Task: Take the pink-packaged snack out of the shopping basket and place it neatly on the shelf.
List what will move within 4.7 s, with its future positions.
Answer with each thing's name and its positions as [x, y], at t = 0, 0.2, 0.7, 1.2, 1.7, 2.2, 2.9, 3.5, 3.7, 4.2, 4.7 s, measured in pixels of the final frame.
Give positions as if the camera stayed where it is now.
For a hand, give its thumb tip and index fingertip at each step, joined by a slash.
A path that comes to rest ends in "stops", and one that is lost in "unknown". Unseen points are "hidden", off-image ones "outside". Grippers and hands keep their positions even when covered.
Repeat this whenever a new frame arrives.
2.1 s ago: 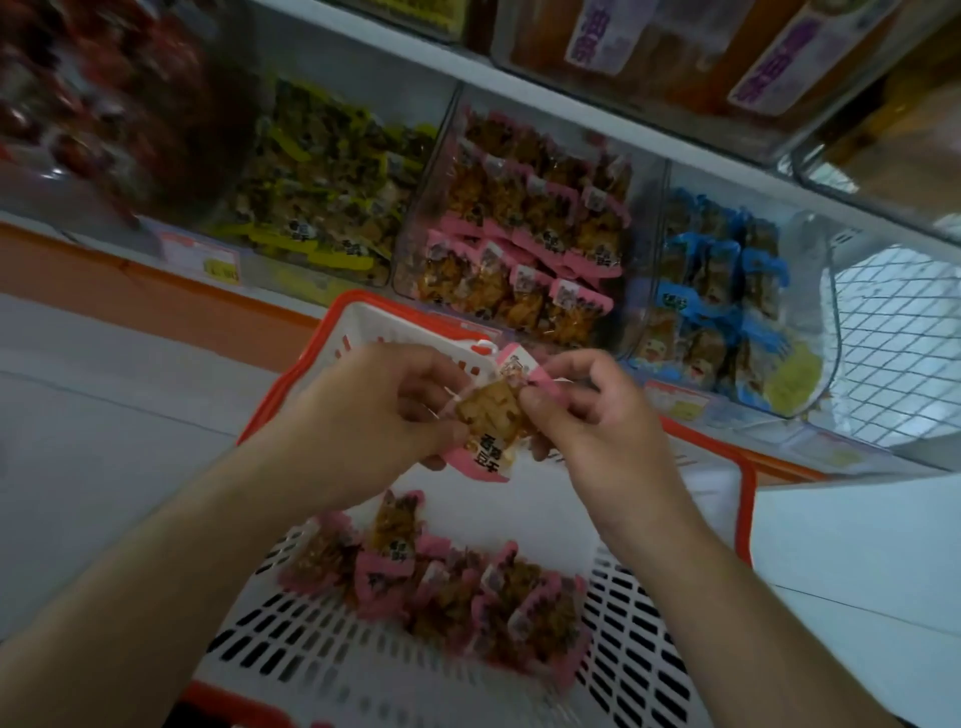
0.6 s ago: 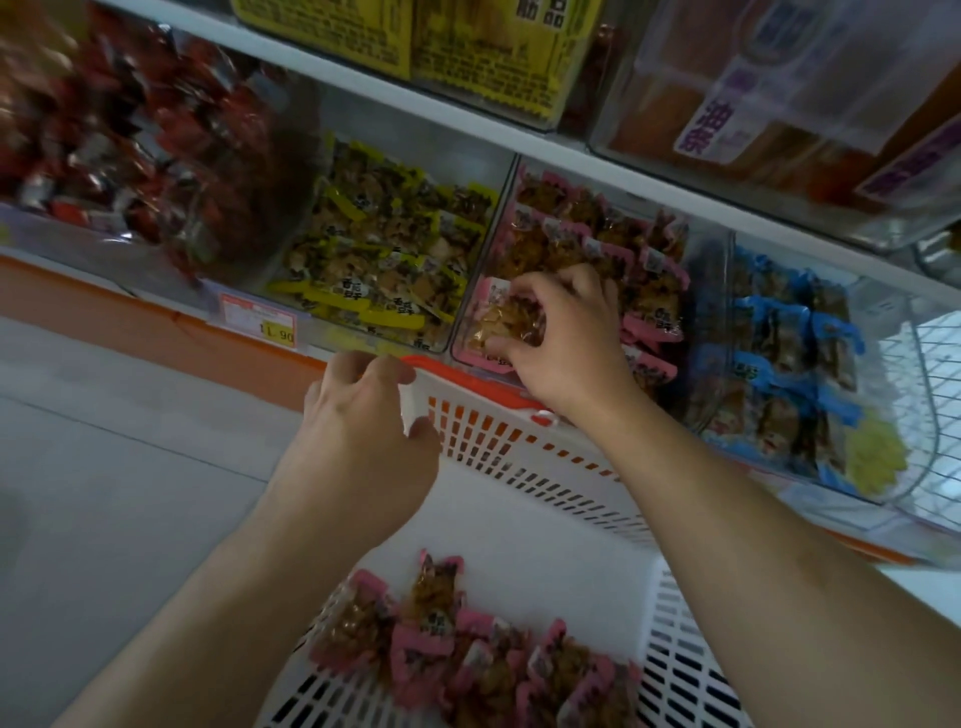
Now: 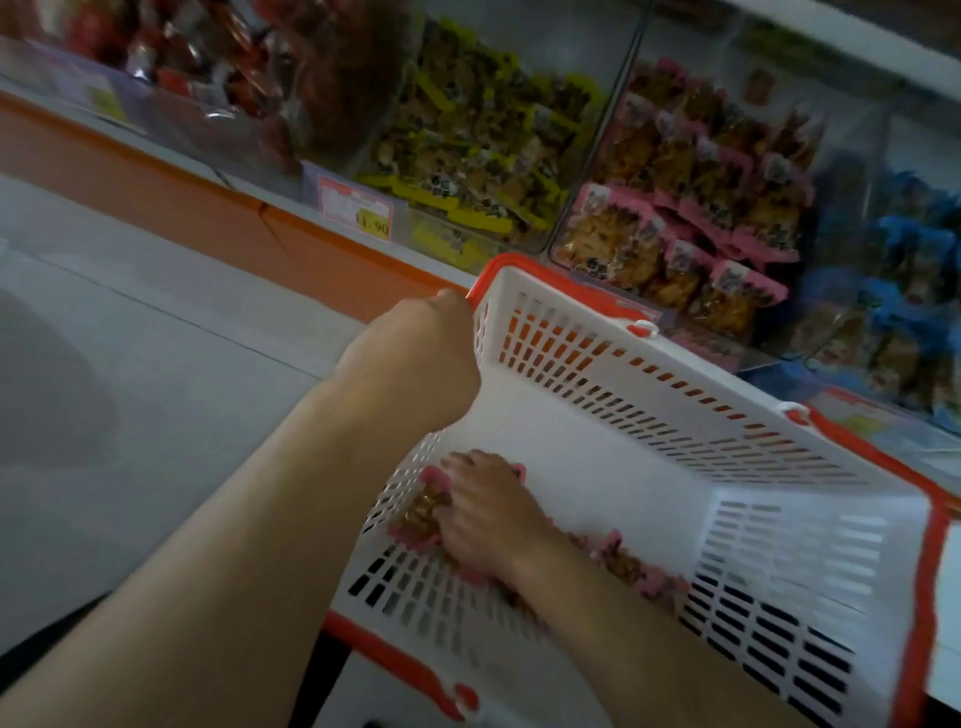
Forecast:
pink snack packet: [419, 513] [413, 510] [503, 453] [666, 341] [685, 324] [670, 315] [665, 235] [655, 255] [660, 261] stops
pink snack packet: [502, 497] [502, 497] [502, 497] [502, 497] [502, 497] [502, 497] [502, 497] [502, 497] [502, 497] [503, 482] [604, 436]
left hand: [433, 353]/[448, 335] [439, 353]/[452, 333] [484, 292]/[486, 264] [668, 334]/[674, 285] [660, 295]/[654, 301] [628, 314]/[644, 300] [606, 281]/[631, 267] [593, 278]/[623, 273] [554, 258]/[582, 254] [452, 344]/[465, 316] [608, 361]/[611, 325]
right hand: [444, 502]/[445, 480] [437, 522]/[439, 483] [497, 472]/[505, 420] [637, 394]/[721, 307] [685, 362]/[730, 278] [732, 336]/[746, 278] [668, 254]/[694, 181] [660, 271]/[675, 209] [710, 296]/[707, 256] [490, 509]/[505, 452] [595, 440]/[615, 386]

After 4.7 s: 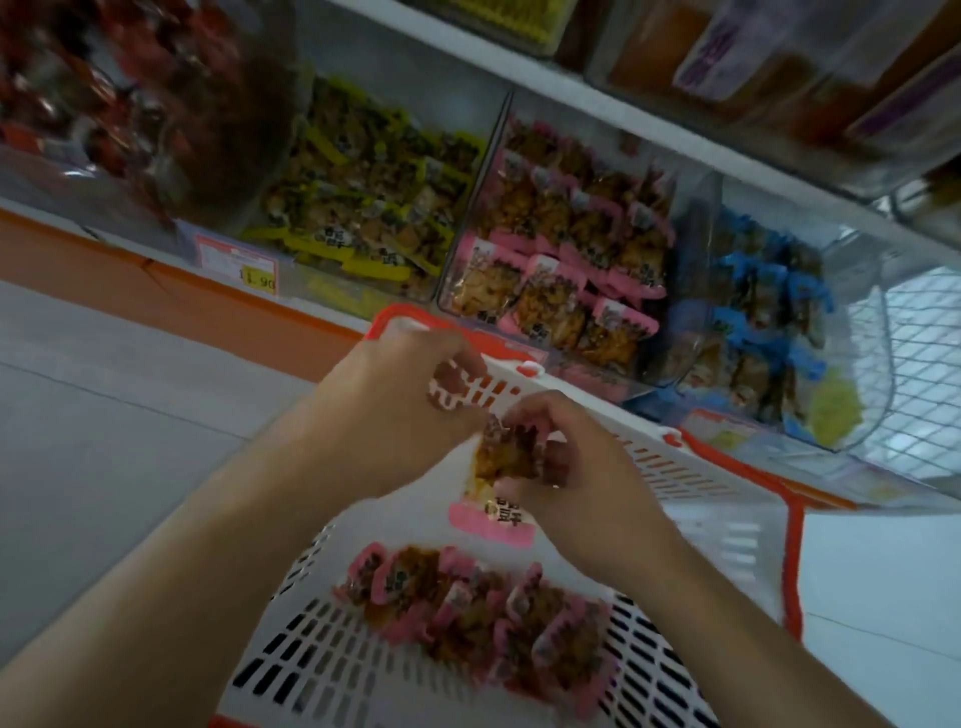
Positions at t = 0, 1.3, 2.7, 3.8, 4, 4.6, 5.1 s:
pink snack packet: [502, 476] [587, 319] [576, 322] stops
pink snack packet: hidden hidden [534, 495] [589, 424] [594, 430] [639, 330] [640, 334]
left hand: [491, 406]/[493, 371] [593, 324]/[606, 284] [508, 401]/[517, 404] [574, 416]/[596, 367] [589, 439]/[624, 372] [645, 336]/[664, 291] [640, 342]/[653, 294]
right hand: [491, 481]/[504, 427] [672, 421]/[705, 362] [537, 462]/[545, 442] [617, 417]/[622, 384] [632, 403]/[643, 378] [712, 419]/[734, 380] [716, 424]/[730, 377]

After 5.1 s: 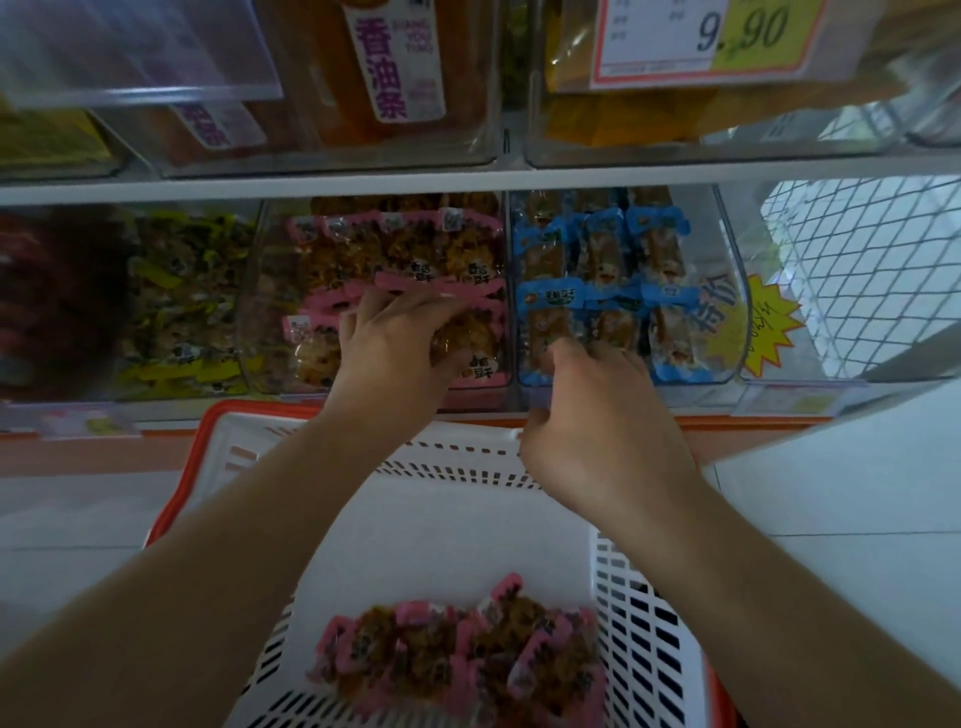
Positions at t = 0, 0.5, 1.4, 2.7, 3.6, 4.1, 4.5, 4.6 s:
pink snack packet: [508, 618] [468, 589] [372, 517] [322, 181] [316, 190] stops
pink snack packet: [368, 642] [368, 642] [368, 642] [368, 642] [368, 642] [354, 671] [303, 583] [307, 563]
left hand: [465, 351]/[463, 298] [222, 545]/[176, 464] [329, 480]/[336, 464] [267, 435]/[187, 339] [176, 498]/[170, 424] [180, 533]/[183, 494] [255, 483]/[269, 500] [289, 523]/[310, 535]
right hand: [539, 413]/[549, 356] [472, 604]/[447, 569] [341, 471]/[327, 477] [318, 191]/[340, 164] [308, 541]/[282, 538] [346, 672]/[349, 655] [282, 563]/[312, 554] [309, 505]/[328, 527]

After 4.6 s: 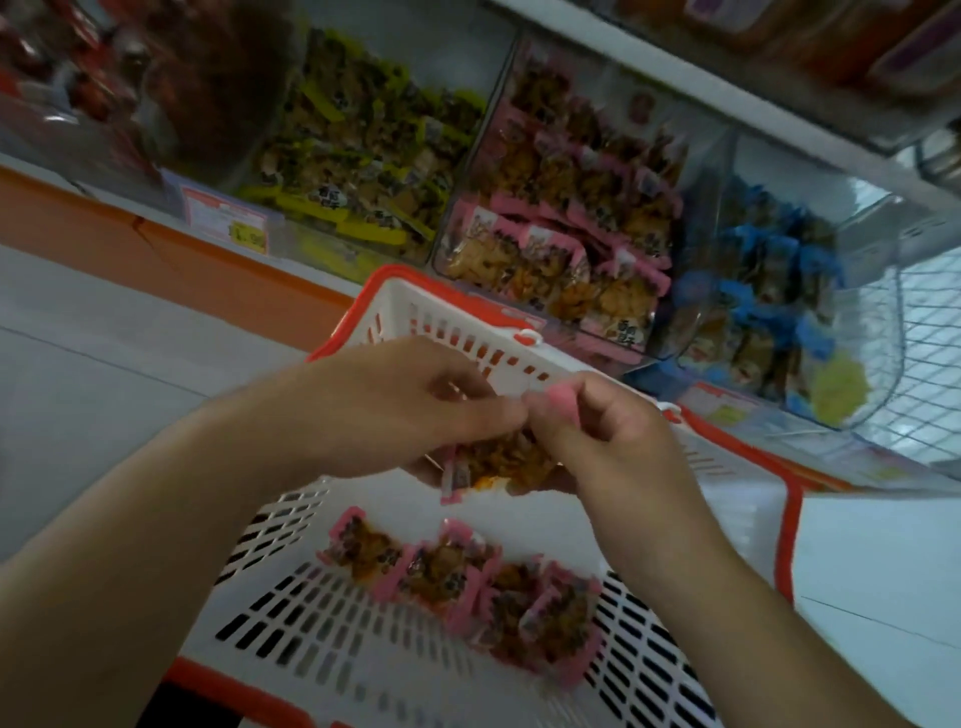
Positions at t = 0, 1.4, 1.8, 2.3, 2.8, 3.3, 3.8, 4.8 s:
pink snack packet: [506, 450] [609, 188] [592, 110] [588, 114] stops
pink snack packet: [438, 575] [438, 575] [438, 575] [438, 575] [438, 575] [423, 580] [555, 433] [595, 297]
left hand: [530, 407]/[510, 425] [496, 373]/[500, 249] [498, 370]/[499, 249] [495, 364]/[505, 247] [376, 372]/[374, 273] [323, 416]/[313, 386] [457, 361]/[450, 319] [572, 328]/[601, 233]
right hand: [528, 398]/[522, 424] [597, 214]/[643, 149] [580, 108]/[622, 90] [601, 141]/[632, 84] [527, 522]/[503, 477] [435, 601]/[426, 554] [556, 452]/[555, 432] [666, 395]/[718, 318]

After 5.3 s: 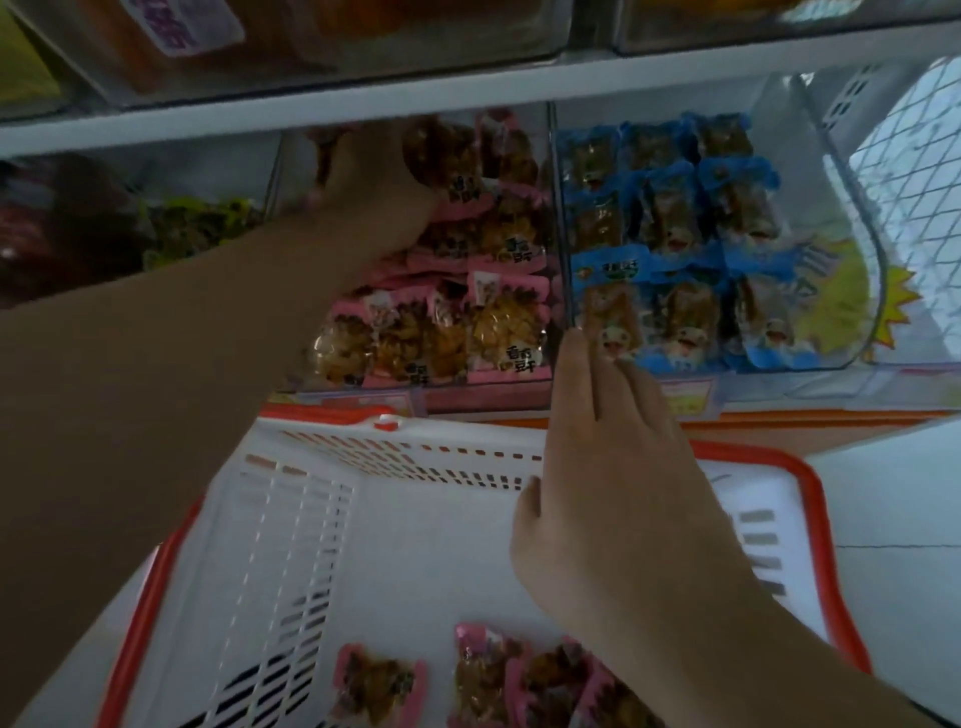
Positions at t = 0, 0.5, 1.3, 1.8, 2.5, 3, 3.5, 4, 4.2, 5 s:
pink snack packet: [430, 233] [457, 144] [450, 151] stops
pink snack packet: [483, 680] [483, 680] [483, 680] [483, 680] [418, 622] [402, 558] [436, 463] [427, 412] [421, 348] [332, 240]
right hand: [509, 468]/[583, 300] [497, 464]/[592, 299] [516, 496]/[550, 341] [509, 726]/[500, 635] [414, 631]/[424, 592] [393, 540]/[372, 460] [462, 419]/[458, 375] [414, 456]/[425, 370] [402, 375]/[420, 293] [312, 263]/[345, 201]

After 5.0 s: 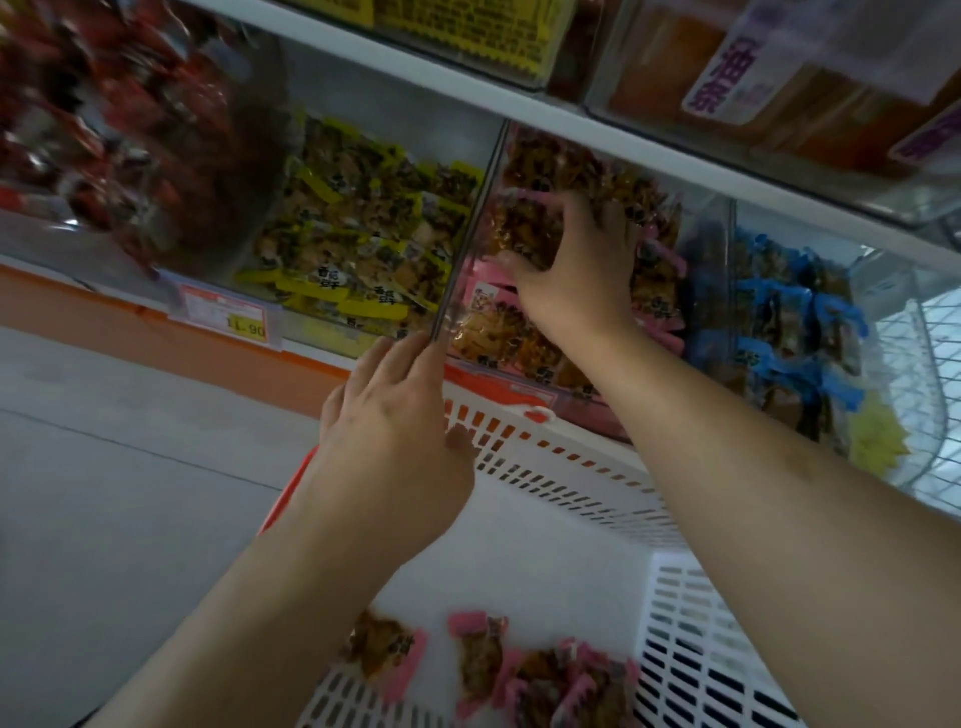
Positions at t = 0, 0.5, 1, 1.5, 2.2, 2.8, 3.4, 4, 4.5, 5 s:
pink snack packet: [381, 650] [381, 650] [393, 608] [556, 470] [568, 242] [563, 257] stops
pink snack packet: [479, 659] [479, 659] [479, 659] [479, 659] [479, 659] [479, 659] [469, 666] [567, 503] [571, 447] [581, 400]
left hand: [467, 412]/[445, 313] [319, 480]/[329, 457] [337, 414]/[331, 396] [541, 451]/[543, 453] [508, 436]/[492, 322] [461, 405]/[475, 339] [328, 472]/[332, 452] [550, 477]/[573, 507] [521, 415]/[556, 410] [569, 430]/[571, 424]
right hand: [499, 249]/[544, 207] [403, 629]/[404, 589] [397, 590]/[385, 582] [572, 473]/[618, 406] [569, 257]/[590, 214] [587, 302]/[594, 252] [482, 687]/[478, 630] [572, 533]/[583, 483] [600, 450]/[608, 409] [584, 451]/[613, 380]

